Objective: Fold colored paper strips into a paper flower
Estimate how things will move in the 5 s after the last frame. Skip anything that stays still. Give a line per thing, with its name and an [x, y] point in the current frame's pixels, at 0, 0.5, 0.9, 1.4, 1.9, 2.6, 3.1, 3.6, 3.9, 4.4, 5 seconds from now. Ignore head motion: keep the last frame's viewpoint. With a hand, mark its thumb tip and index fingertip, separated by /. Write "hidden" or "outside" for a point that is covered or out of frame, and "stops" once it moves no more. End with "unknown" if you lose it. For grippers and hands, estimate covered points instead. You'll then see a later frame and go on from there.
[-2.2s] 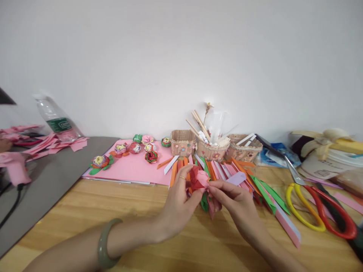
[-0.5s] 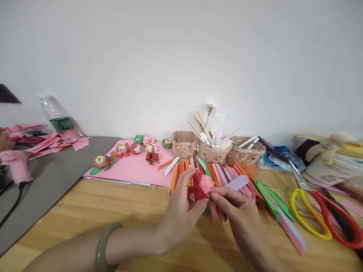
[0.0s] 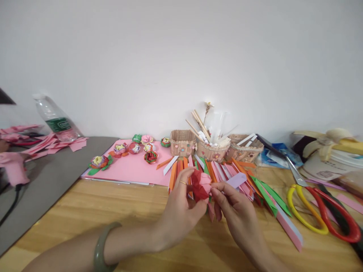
left hand: [202, 196]/[198, 171] [200, 194]/[197, 170] [201, 195]/[198, 170] [201, 193]/[197, 171] [205, 192]/[197, 171] [204, 186]/[196, 171] [201, 181]/[200, 175] unknown
right hand: [210, 187]/[208, 197] [208, 191]/[207, 195] [207, 190]/[207, 197] [208, 188]/[205, 195] [212, 187]/[210, 192] [216, 194]/[210, 190] [212, 193]/[208, 189] [214, 184]/[214, 196] [213, 185]/[212, 194] [209, 189]/[208, 196] [210, 191]/[208, 193]

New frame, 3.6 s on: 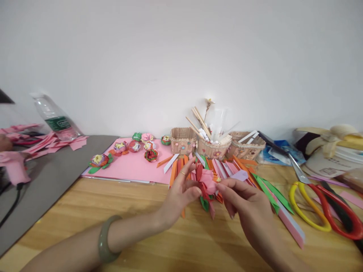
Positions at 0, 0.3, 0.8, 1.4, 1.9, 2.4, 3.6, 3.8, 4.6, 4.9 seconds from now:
right hand: [215, 182]/[215, 194] [214, 183]/[213, 191] [210, 187]/[210, 193] [211, 188]/[209, 191] [209, 187]/[209, 193] [210, 188]/[209, 191] [207, 192]/[209, 190] [209, 194]/[209, 191] [207, 189]/[209, 195] [208, 189]/[208, 193]

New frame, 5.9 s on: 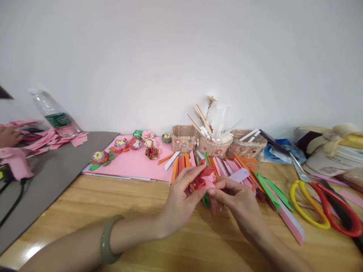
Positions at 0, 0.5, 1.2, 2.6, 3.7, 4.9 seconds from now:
left hand: [206, 186]/[207, 166] [206, 185]/[206, 166] [203, 180]/[202, 162] [195, 170]/[207, 179] unknown
right hand: [206, 190]/[213, 197] [206, 188]/[211, 195] [210, 185]/[209, 190] [222, 192]/[215, 188] [214, 184]/[216, 193] [213, 185]/[213, 193]

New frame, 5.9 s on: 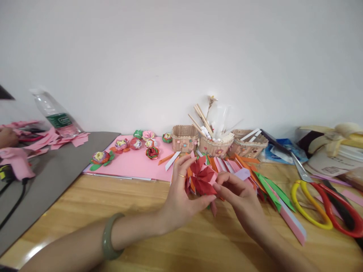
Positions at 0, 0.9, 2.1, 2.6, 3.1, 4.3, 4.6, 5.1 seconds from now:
left hand: [213, 197]/[197, 160] [198, 190]/[200, 162] [202, 191]/[205, 169] [202, 191]/[204, 169] [200, 188]/[202, 167] [204, 191]/[206, 171] stops
right hand: [213, 184]/[218, 191] [211, 188]/[211, 193] [211, 188]/[210, 192] [209, 188]/[211, 191] [213, 183]/[208, 183] [209, 189]/[211, 193] [210, 186]/[208, 193] [212, 189]/[210, 197]

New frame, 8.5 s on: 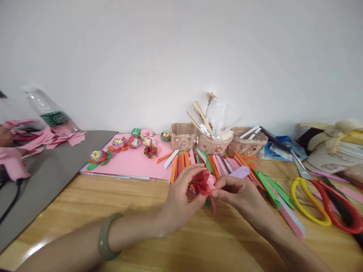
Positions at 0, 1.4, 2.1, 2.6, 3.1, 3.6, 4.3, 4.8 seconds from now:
pink and red paper flower: [204, 183] [205, 182] [205, 182] [203, 177] [199, 175] [200, 173] [203, 177] [204, 179]
left hand: [207, 191]/[206, 169] [207, 189]/[206, 168] [206, 189]/[206, 168] [201, 180]/[199, 164] [199, 180]/[196, 163] [197, 178]/[194, 161] [200, 178]/[200, 163] [202, 181]/[200, 164]
right hand: [209, 189]/[213, 197] [209, 187]/[212, 196] [208, 190]/[215, 196] [212, 181]/[211, 185] [213, 183]/[208, 185] [217, 187]/[206, 179] [216, 183]/[212, 186] [215, 184]/[213, 190]

